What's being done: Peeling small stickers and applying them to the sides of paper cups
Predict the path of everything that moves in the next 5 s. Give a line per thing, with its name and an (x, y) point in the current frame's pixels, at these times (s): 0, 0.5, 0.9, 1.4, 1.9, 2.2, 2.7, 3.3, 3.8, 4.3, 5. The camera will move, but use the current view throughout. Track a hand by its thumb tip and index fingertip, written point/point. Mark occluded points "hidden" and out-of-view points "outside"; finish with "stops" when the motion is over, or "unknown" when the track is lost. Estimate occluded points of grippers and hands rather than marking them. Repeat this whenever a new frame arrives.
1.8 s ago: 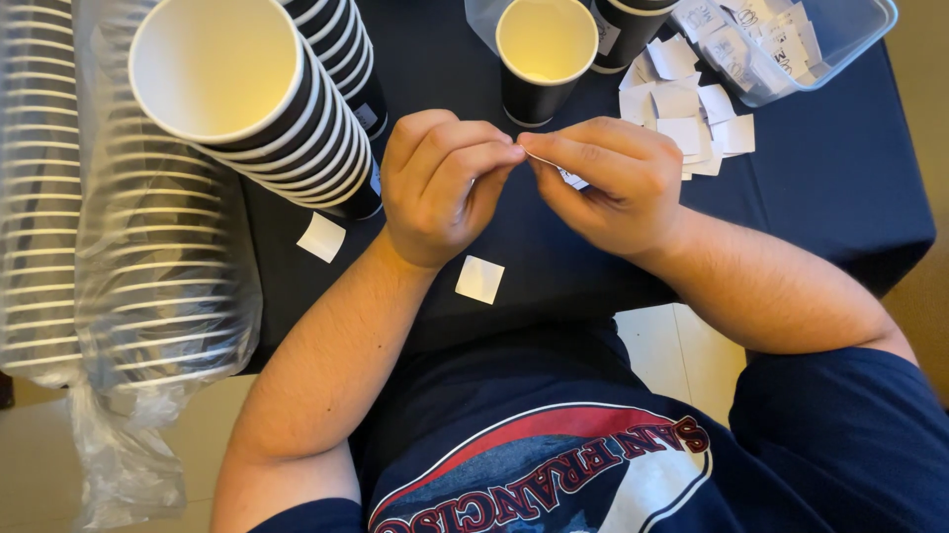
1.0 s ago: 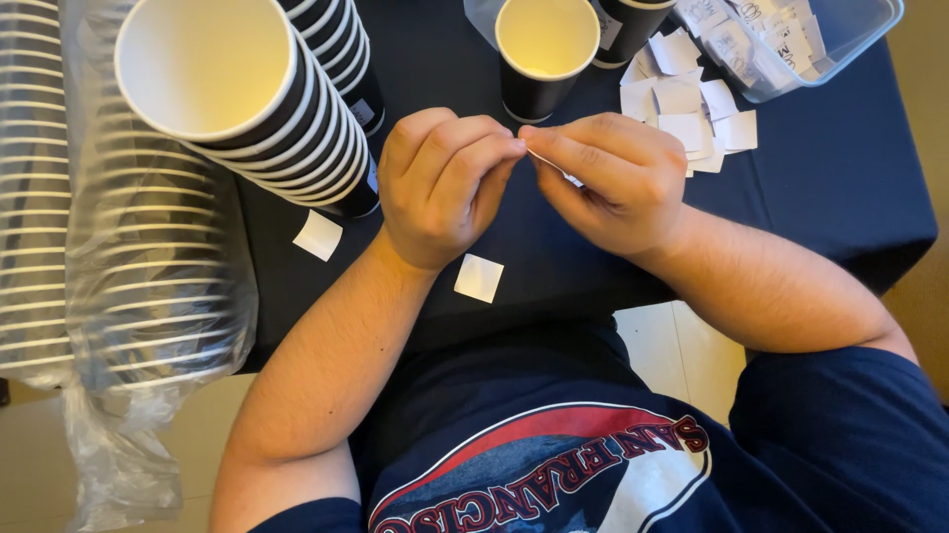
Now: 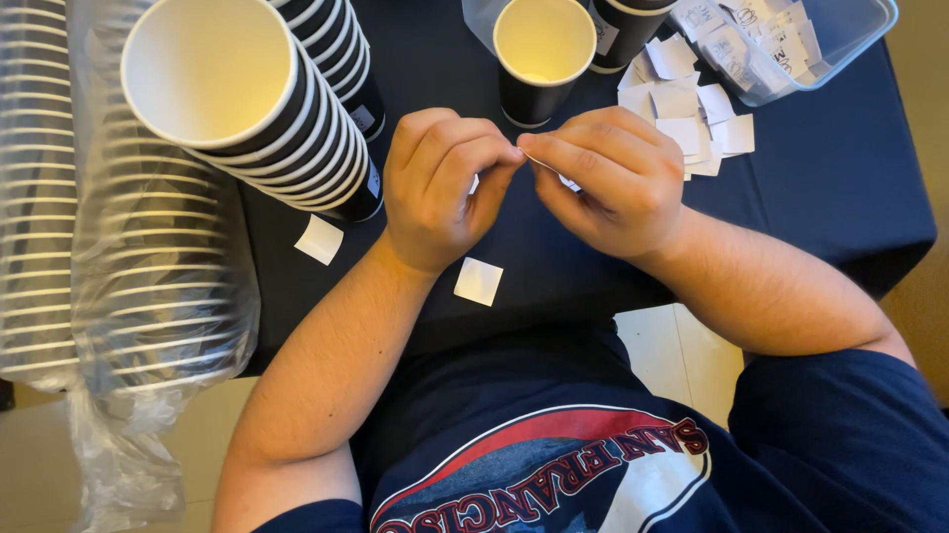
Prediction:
white MC logo sticker: (553, 170) (556, 171) (557, 173) (559, 172) (556, 173) (554, 174) (554, 171) (564, 162) (574, 153) (569, 157) (550, 175)
left hand: (517, 143)/(512, 148) (517, 147)/(512, 148) (525, 144)/(512, 152) (520, 151)/(511, 152) (518, 147)/(515, 146) (519, 145)/(513, 149) (519, 142)/(507, 151) (524, 146)/(507, 156) (520, 146)/(501, 157) (519, 126)/(514, 117) (537, 152)/(528, 150)
right hand: (545, 141)/(525, 143) (543, 144)/(527, 143) (541, 145)/(524, 146) (545, 144)/(526, 146) (539, 145)/(523, 143) (539, 147)/(526, 145) (533, 151)/(521, 142) (541, 137)/(530, 124) (547, 125)/(535, 114) (537, 131)/(531, 123) (542, 143)/(537, 144)

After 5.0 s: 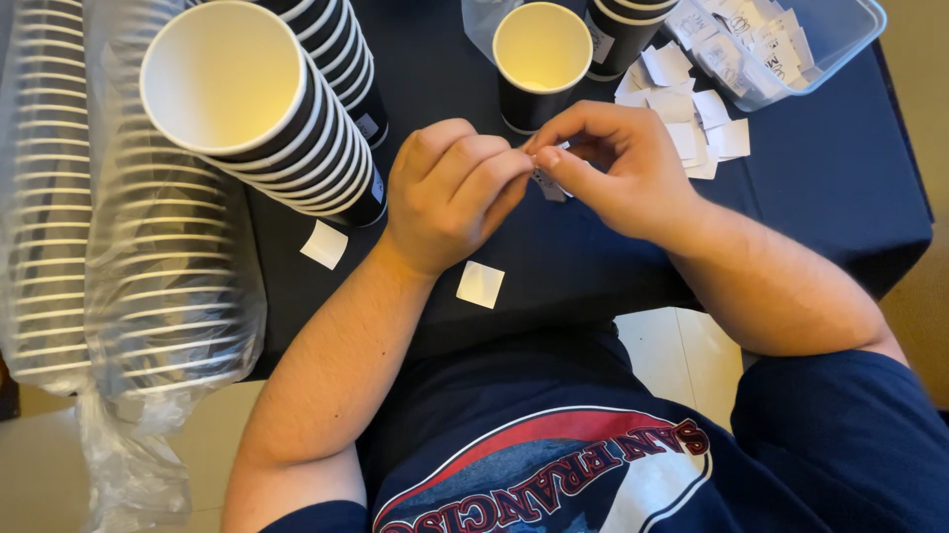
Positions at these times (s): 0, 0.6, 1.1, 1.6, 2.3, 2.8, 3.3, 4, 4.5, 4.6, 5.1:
black paper cup: (540, 68) (540, 68) (540, 68) (540, 68) (540, 68) (540, 68) (540, 68) (529, 108) (495, 137) (489, 133) (475, 132)
white MC logo sticker: (547, 179) (543, 178) (536, 172) (549, 162) (534, 132) (558, 91) (576, 49) (617, 69) (593, 112) (572, 120) (547, 138)
white square sticker backing paper: (552, 188) (543, 188) (540, 183) (536, 203) stops
left hand: (535, 157)/(525, 155) (529, 153)/(521, 155) (519, 149)/(515, 154) (519, 152)/(514, 160) (499, 126)/(496, 132) (505, 134)/(501, 96) (504, 133)/(504, 95) (544, 167)/(486, 59) (511, 160)/(474, 88) (505, 162)/(470, 78) (491, 154)/(502, 94)
right hand: (540, 149)/(535, 150) (540, 145)/(550, 146) (533, 155)/(530, 136) (543, 183)/(539, 151) (543, 126)/(529, 113) (572, 92)/(564, 86) (529, 105)/(578, 44) (534, 148)/(619, 58) (615, 108)/(581, 109) (591, 119)/(556, 112) (552, 150)/(553, 78)

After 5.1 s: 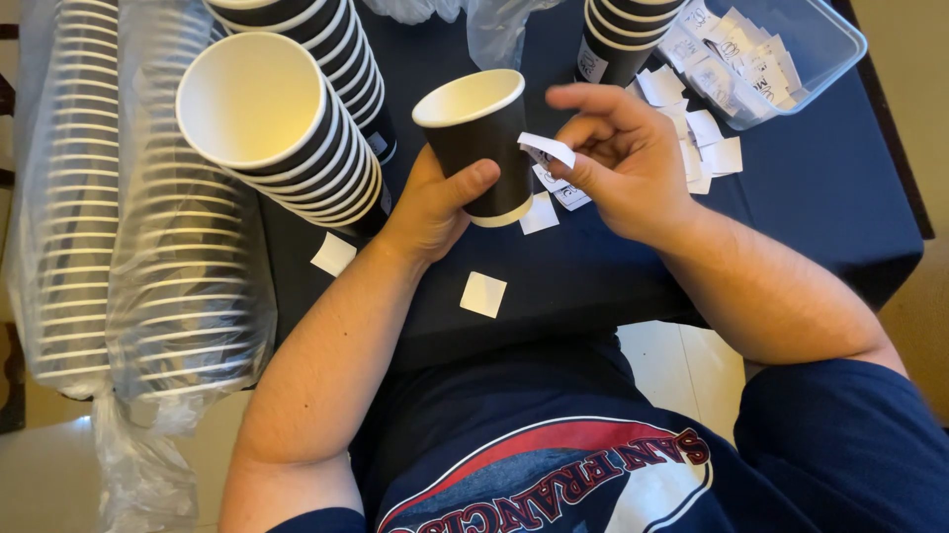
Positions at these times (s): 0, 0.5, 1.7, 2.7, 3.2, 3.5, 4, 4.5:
black paper cup: (479, 145) (468, 140) (485, 141) (511, 151) (506, 168) (506, 166) (477, 229) (175, 81)
white MC logo sticker: (547, 151) (585, 120) (517, 171) (542, 180) (512, 190) (518, 190) (513, 309) (286, 93)
left hand: (494, 165)/(505, 111) (474, 154)/(485, 119) (475, 140)/(455, 94) (497, 164)/(492, 115) (462, 159)/(516, 127) (466, 152)/(522, 119) (449, 353)/(445, 166) (262, 144)/(76, 48)
right hand: (551, 162)/(552, 96) (614, 114)/(604, 123) (522, 163)/(531, 164) (515, 180)/(533, 97) (572, 135)/(534, 97) (536, 188)/(535, 97) (556, 170)/(535, 106) (536, 162)/(525, 109)

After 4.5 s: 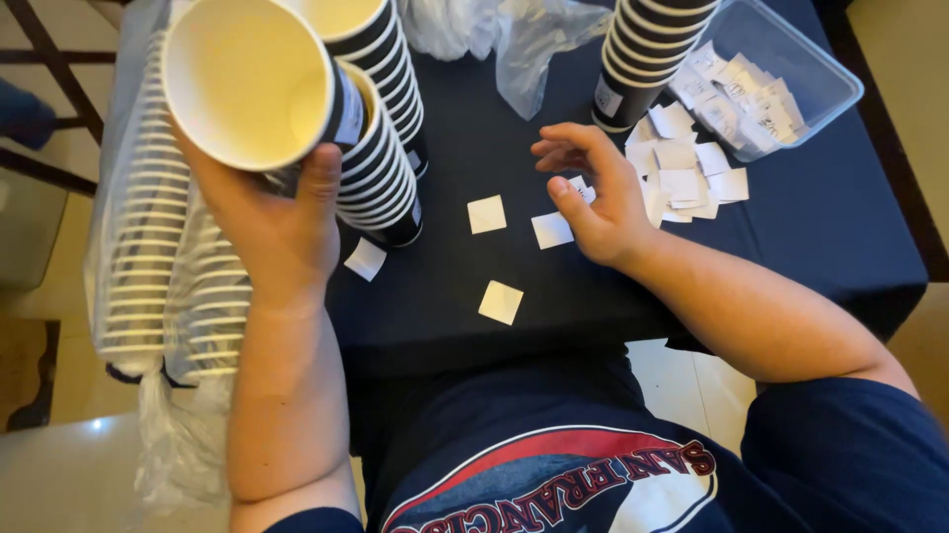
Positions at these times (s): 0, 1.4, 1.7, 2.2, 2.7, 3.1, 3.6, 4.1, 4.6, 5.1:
black paper cup: (264, 98) (558, 46) (462, 6) hidden hidden hidden (496, 24) (511, 37) (531, 51) (524, 63)
stack of black paper cups: (371, 170) (535, 115) (496, 99) (488, 123) (495, 148) (498, 146) (501, 149) (510, 158) (520, 165) (517, 172)
left hand: (326, 151)/(191, 71) (550, 173)/(475, 69) (508, 149)/(439, 65) (465, 142)/(482, 85) (475, 150)/(489, 93) (475, 155)/(494, 99) (482, 165)/(501, 102) (496, 175)/(507, 105) (508, 183)/(513, 108) (496, 196)/(502, 134)
right hand: (554, 180)/(546, 134) (586, 104)/(681, 4) (585, 104)/(707, 6) (527, 216)/(525, 174) (533, 245)/(535, 180) (533, 242)/(526, 184) (531, 238)/(527, 175) (538, 235)/(537, 162) (545, 227)/(554, 153) (546, 219)/(555, 152)

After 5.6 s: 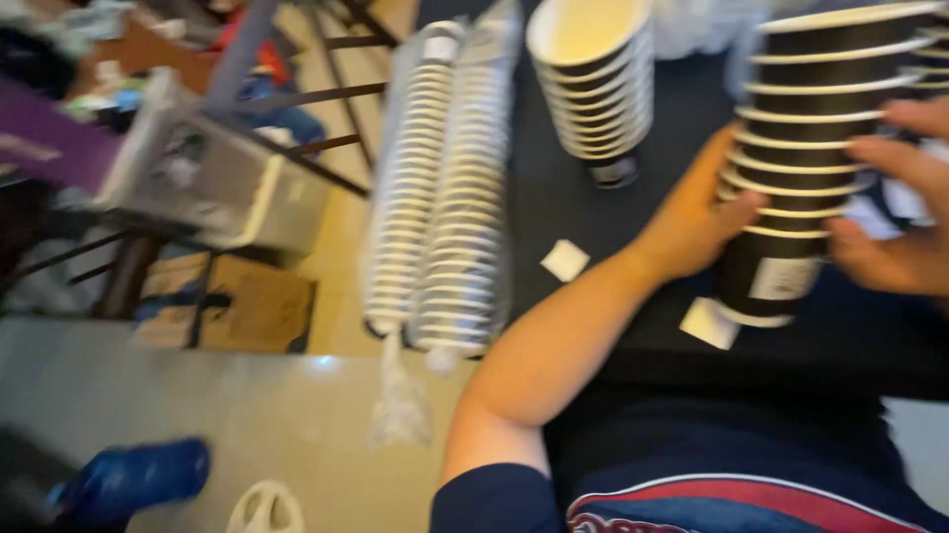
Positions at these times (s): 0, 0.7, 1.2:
black paper cup: (845, 34) (854, 28) (881, 39)
left hand: (759, 197)/(766, 129) (763, 188)/(785, 106) (775, 197)/(801, 113)
right hand: (841, 221)/(862, 148) (877, 203)/(904, 108) (916, 194)/outside

